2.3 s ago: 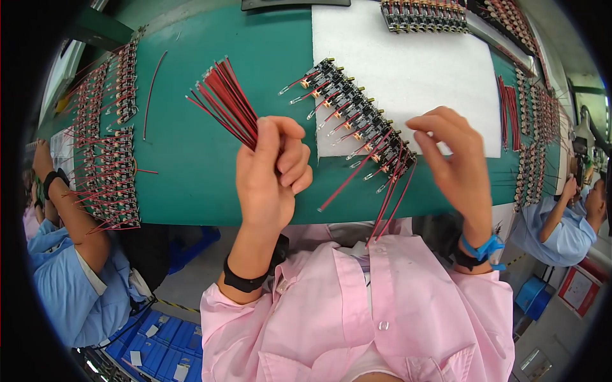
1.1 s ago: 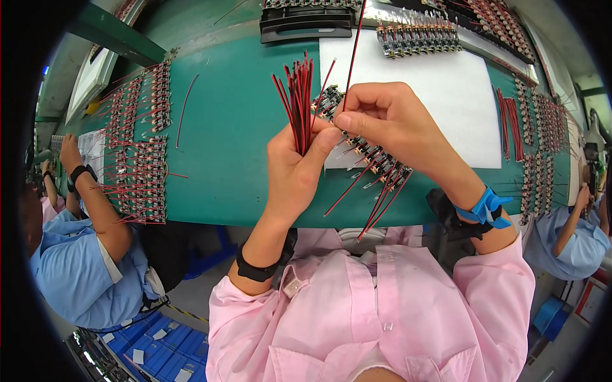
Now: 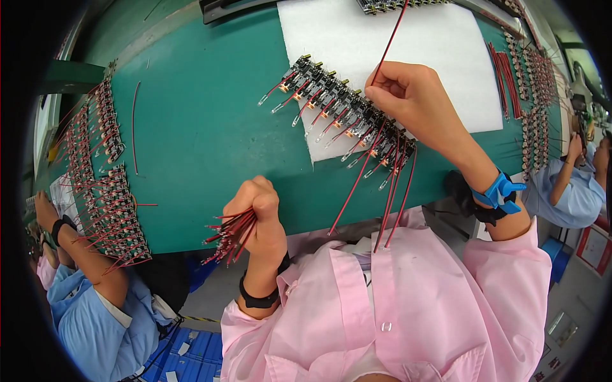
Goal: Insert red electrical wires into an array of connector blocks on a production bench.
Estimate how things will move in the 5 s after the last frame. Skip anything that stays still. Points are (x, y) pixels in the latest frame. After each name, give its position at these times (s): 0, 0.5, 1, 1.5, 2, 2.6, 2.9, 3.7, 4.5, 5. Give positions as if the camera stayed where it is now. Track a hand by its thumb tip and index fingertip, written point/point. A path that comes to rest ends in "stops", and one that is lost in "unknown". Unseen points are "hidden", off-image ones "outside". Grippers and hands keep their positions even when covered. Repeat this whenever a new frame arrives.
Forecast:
bundle of red wires: (235, 234) (236, 236) (237, 237) (235, 238) (234, 238) (229, 239) (226, 240) (201, 135) (183, 101) (242, 107)
single red wire: (390, 40) (391, 42) (392, 42) (415, 50) (413, 52) (419, 96) (377, 164) (337, 190) stops
right hand: (371, 90)/(377, 93) (371, 89)/(378, 92) (371, 91)/(377, 93) (386, 102)/(390, 105) (382, 101)/(387, 106) (385, 110)/(385, 105) (389, 113)/(382, 107) (291, 133)/(295, 123) (308, 90)/(318, 103) (343, 91)/(343, 98)

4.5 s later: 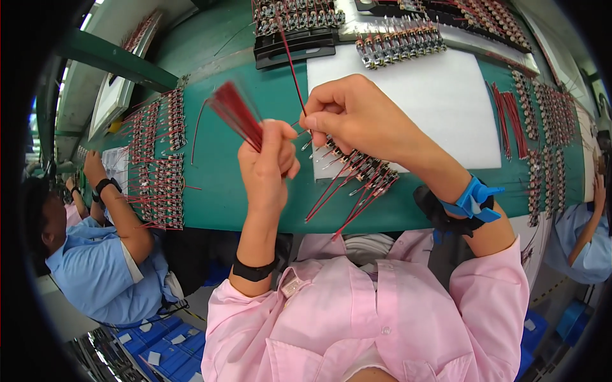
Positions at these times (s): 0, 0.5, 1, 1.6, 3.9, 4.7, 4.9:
bundle of red wires: (239, 117) (267, 124) (267, 131) (240, 206) hidden (258, 227) (263, 226)
single red wire: (291, 62) (331, 55) (326, 87) (377, 85) (386, 92) (389, 95) (391, 96)
left hand: (266, 124)/(293, 128) (315, 133)/(312, 136) (302, 143)/(303, 147) (265, 183)/(273, 203) unknown
right hand: (310, 122)/(317, 131) (324, 122)/(328, 127) (312, 141)/(323, 141) (372, 131)/(376, 132) (372, 128)/(377, 132) stops

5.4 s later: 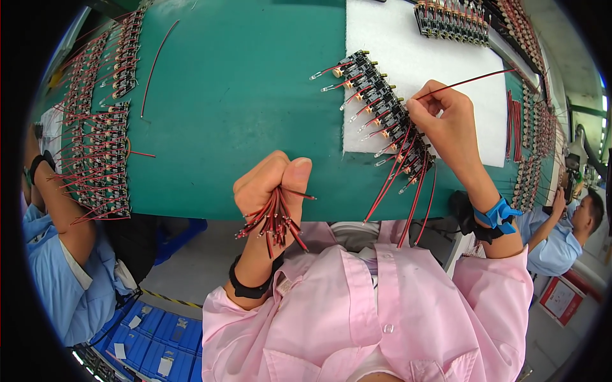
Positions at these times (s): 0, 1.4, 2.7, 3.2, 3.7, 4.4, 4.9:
bundle of red wires: (274, 218) (225, 108) (294, 69) (298, 82) (292, 86) (255, 154) (254, 157)
single red wire: (463, 81) (375, 152) stops
single red wire: hidden hidden (388, 24) (382, 21) (411, 31) (424, 48) (418, 47)
left hand: (299, 160)/(288, 185) (241, 89)/(286, 97) (354, 106)/(347, 112) (349, 109)/(345, 114) (334, 110)/(331, 120) (299, 147)/(301, 158) (299, 148)/(301, 157)
right hand: (413, 103)/(418, 109) (416, 100)/(418, 94) (369, 97)/(383, 107) (364, 101)/(379, 106) (390, 86)/(399, 93) (399, 88)/(409, 96) (397, 89)/(405, 94)

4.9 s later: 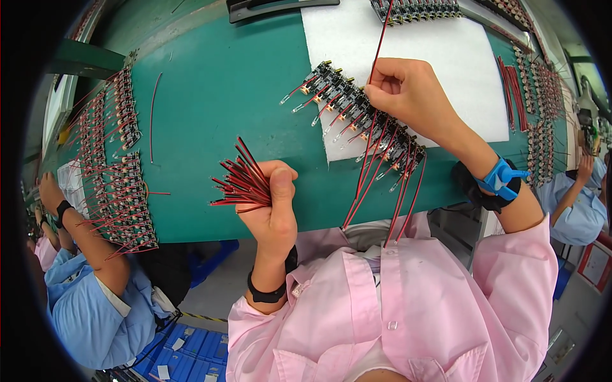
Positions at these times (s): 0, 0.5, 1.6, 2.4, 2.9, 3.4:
bundle of red wires: (247, 183) (215, 180) (190, 111) (214, 124) (237, 123) (242, 124)
single red wire: (381, 40) (336, 141) (337, 133) stops
single red wire: hidden hidden (225, 37) (262, 21) (312, 27) (320, 36)
left hand: (283, 169)/(289, 175) (259, 166)/(272, 168) (223, 116)/(259, 110) (265, 122)/(272, 124) (281, 127)/(285, 130) (287, 132)/(290, 132)
right hand: (372, 89)/(382, 91) (380, 105)/(375, 99) (285, 92)/(304, 101) (276, 104)/(282, 102) (288, 115)/(300, 113) (309, 108)/(323, 107)

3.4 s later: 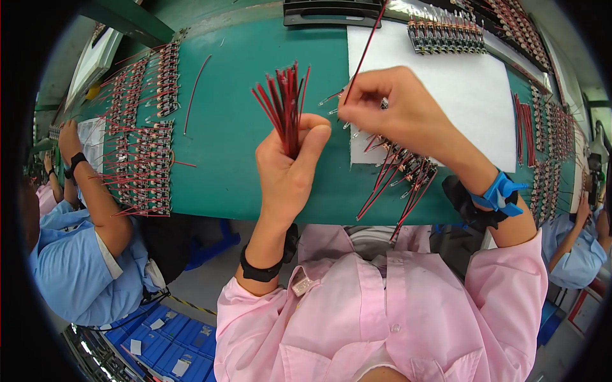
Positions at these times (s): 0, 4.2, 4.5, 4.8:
bundle of red wires: (285, 113) (256, 156) stops
single red wire: (364, 53) (411, 62) (430, 64) (417, 82)
left hand: (323, 127)/(325, 129) (301, 155)/(306, 153) (300, 155)/(305, 154) (299, 153)/(303, 149)
right hand: (346, 110)/(357, 112) (396, 96)/(403, 100) (394, 97)/(399, 98) (392, 100)/(396, 98)

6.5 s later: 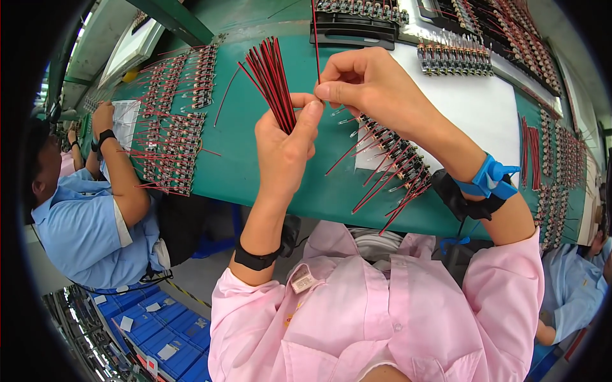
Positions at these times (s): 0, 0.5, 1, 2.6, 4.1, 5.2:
bundle of red wires: (273, 86) (283, 101) (264, 133) hidden (243, 127) (248, 65)
single red wire: (316, 43) (318, 58) (396, 53) (409, 64) (360, 122) (344, 120)
left hand: (317, 102)/(318, 107) (311, 114)/(315, 122) (300, 136)/(302, 144) unknown
right hand: (318, 91)/(332, 99) (320, 106)/(335, 110) (388, 92)/(399, 98) (395, 102)/(402, 108) (395, 104)/(399, 101) (298, 71)/(309, 81)

